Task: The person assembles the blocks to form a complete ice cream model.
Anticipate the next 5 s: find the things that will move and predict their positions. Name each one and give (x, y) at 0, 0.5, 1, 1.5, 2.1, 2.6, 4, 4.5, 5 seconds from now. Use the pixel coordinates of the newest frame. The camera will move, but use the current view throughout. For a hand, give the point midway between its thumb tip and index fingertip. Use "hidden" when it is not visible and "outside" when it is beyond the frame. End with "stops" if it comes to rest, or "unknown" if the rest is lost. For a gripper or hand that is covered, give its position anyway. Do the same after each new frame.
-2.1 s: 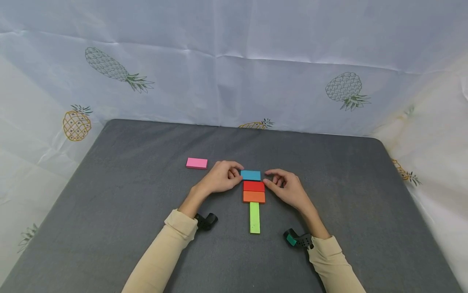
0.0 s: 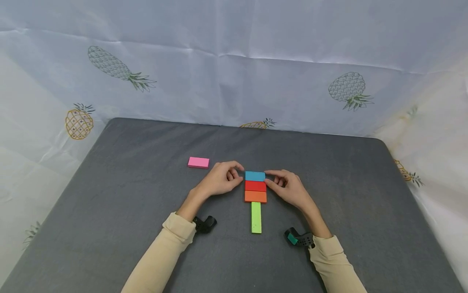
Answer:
pink block: (199, 163) (199, 163) (199, 163) (199, 163) (199, 163) (199, 163) (207, 160) (219, 160) (229, 163)
left hand: (243, 177) (234, 178) (223, 172) (211, 165) (197, 162) (190, 162) (199, 163) (212, 162) (223, 165)

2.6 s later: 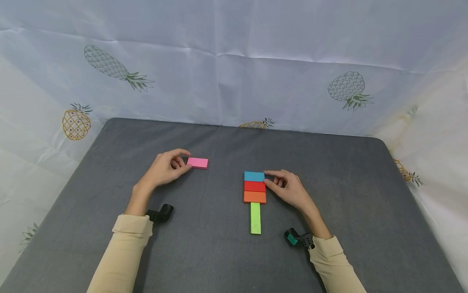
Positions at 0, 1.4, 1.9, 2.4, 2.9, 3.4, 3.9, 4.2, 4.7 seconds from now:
pink block: (197, 163) (205, 161) (218, 161) (228, 163) (236, 164) (242, 165) (243, 166) (243, 166) (248, 166)
left hand: (189, 162) (197, 163) (211, 163) (222, 165) (230, 166) (237, 167) (233, 166) (233, 167) (239, 167)

